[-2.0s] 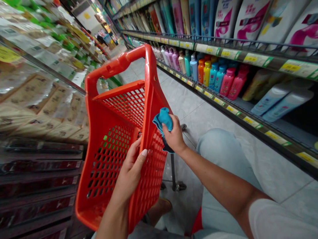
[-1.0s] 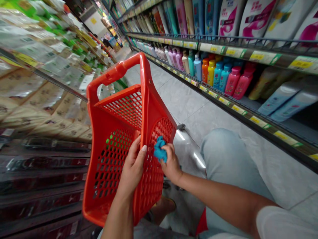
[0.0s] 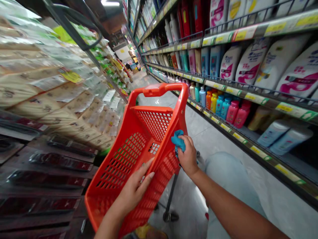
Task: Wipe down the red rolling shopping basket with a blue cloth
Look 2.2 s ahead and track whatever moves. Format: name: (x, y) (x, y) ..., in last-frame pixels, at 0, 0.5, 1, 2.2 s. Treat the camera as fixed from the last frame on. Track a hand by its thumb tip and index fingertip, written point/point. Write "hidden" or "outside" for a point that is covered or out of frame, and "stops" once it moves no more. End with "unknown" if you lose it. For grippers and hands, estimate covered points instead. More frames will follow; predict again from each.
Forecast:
red rolling shopping basket: (142, 151) (139, 152) (133, 156) (129, 153)
blue cloth: (178, 141) (180, 158) (173, 156) (165, 146)
left hand: (152, 175)/(153, 160) (137, 181)/(141, 166) (157, 153)/(158, 142) (123, 176)/(133, 172)
right hand: (181, 146)/(177, 137) (185, 155)/(178, 144) (177, 162)/(171, 152) (172, 139)/(154, 140)

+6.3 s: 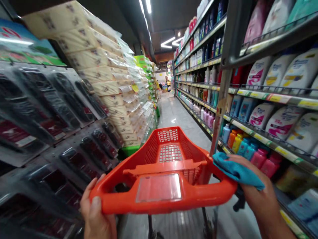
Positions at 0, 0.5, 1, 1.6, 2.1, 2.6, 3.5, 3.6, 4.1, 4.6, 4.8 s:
red rolling shopping basket: (166, 169) (149, 174) (146, 180) (136, 204) (144, 202) (142, 201) (145, 193) (147, 190) (146, 184) (150, 183) (150, 180)
blue cloth: (238, 173) (213, 200) (187, 171) outside (163, 193) (183, 175) (173, 199) (188, 180) (172, 210) (175, 173) (161, 183)
left hand: (94, 193)/(94, 180) (96, 200)/(85, 182) unknown
right hand: (231, 171)/(223, 163) (211, 194)/(204, 188) (183, 172)/(178, 168) outside (171, 201)/(161, 184) (186, 183)/(181, 166) (176, 208)/(171, 200) (189, 192)/(186, 183) (175, 205)/(176, 196) (176, 182)/(172, 168) (166, 188)/(158, 176)

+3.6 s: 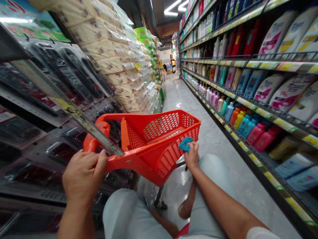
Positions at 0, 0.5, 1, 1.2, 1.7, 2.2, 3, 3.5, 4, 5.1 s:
red rolling shopping basket: (150, 141) (149, 139) (153, 139) (153, 137) (157, 134) (161, 130) (158, 130) (157, 129) (161, 128) (158, 139)
blue cloth: (185, 145) (172, 165) (174, 135) (162, 142) (186, 138) (191, 152) (193, 148) (195, 140) (199, 142) (190, 139)
left hand: (105, 153)/(103, 169) (105, 150)/(103, 165) (108, 144)/(109, 154) (107, 147)/(109, 146) (159, 145)/(159, 134) (160, 144)/(161, 137) (174, 153)/(175, 153) (176, 152)/(176, 155) (168, 161)/(169, 165) (162, 182)/(164, 183)
right hand: (186, 152)/(184, 146) (174, 162)/(176, 156) (174, 141)/(171, 132) (166, 145)/(159, 137) (188, 139)/(181, 132) (197, 155)/(187, 142) (199, 150)/(190, 146) (199, 138)/(196, 137) (200, 142)/(195, 141) (192, 141)/(185, 135)

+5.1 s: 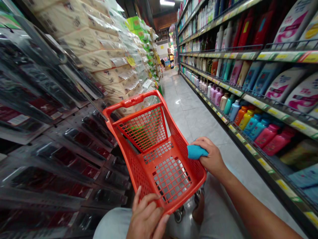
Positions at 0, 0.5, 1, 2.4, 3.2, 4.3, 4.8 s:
red rolling shopping basket: (157, 154) (157, 157) (158, 164) (157, 163) (158, 167) (161, 169) (161, 169)
blue cloth: (197, 152) (187, 160) (162, 110) (158, 139) (166, 150) hidden (176, 212)
left hand: (162, 215)/(165, 216) (157, 216)/(158, 220) (129, 192)/(135, 184) (121, 146)/(109, 133) (122, 147)/(108, 135) stops
right hand: (199, 155)/(189, 147) (190, 162)/(182, 161) (164, 106)/(161, 107) (159, 142)/(155, 139) (168, 153)/(167, 154) unknown

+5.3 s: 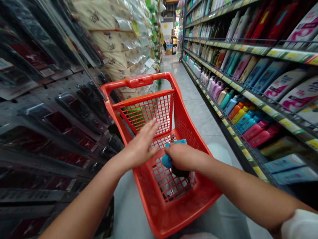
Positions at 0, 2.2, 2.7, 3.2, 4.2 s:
red rolling shopping basket: (160, 151) (162, 144) (162, 145) (161, 146) (167, 138)
blue cloth: (171, 156) (188, 137) (205, 173) (161, 207) (164, 189)
left hand: (155, 147)/(159, 121) (188, 133)/(186, 125) (199, 188)/(206, 174) (157, 230)/(161, 205) (157, 207)/(171, 186)
right hand: (171, 162)/(167, 160) (201, 142)/(193, 136) (206, 152)/(198, 135) (188, 166)/(185, 174) (181, 169)/(185, 176)

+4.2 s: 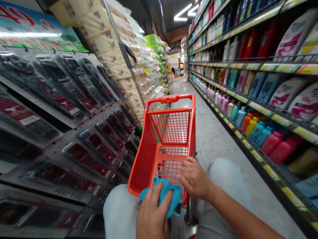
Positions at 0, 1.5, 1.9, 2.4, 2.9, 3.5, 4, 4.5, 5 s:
red rolling shopping basket: (166, 149) (173, 133) (168, 136) (169, 134) (176, 133) (183, 126) (185, 123) stops
blue cloth: (165, 194) (161, 155) (153, 160) (169, 147) (158, 144) (180, 135) (194, 134) (185, 139) (185, 137)
left hand: (159, 209)/(171, 192) (164, 162)/(165, 151) (150, 166)/(154, 158) (166, 152)/(172, 144) (157, 145)/(161, 140) (174, 138)/(178, 131) (187, 138)/(197, 135) (177, 141)/(188, 136) (185, 140)/(191, 139)
right hand: (177, 175)/(182, 184) (160, 150)/(167, 151) (176, 135)/(180, 139) (178, 131)/(181, 137) (186, 125)/(188, 131) (218, 103)/(217, 112) (217, 103)/(216, 114) (215, 102)/(212, 112) (214, 102)/(211, 113)

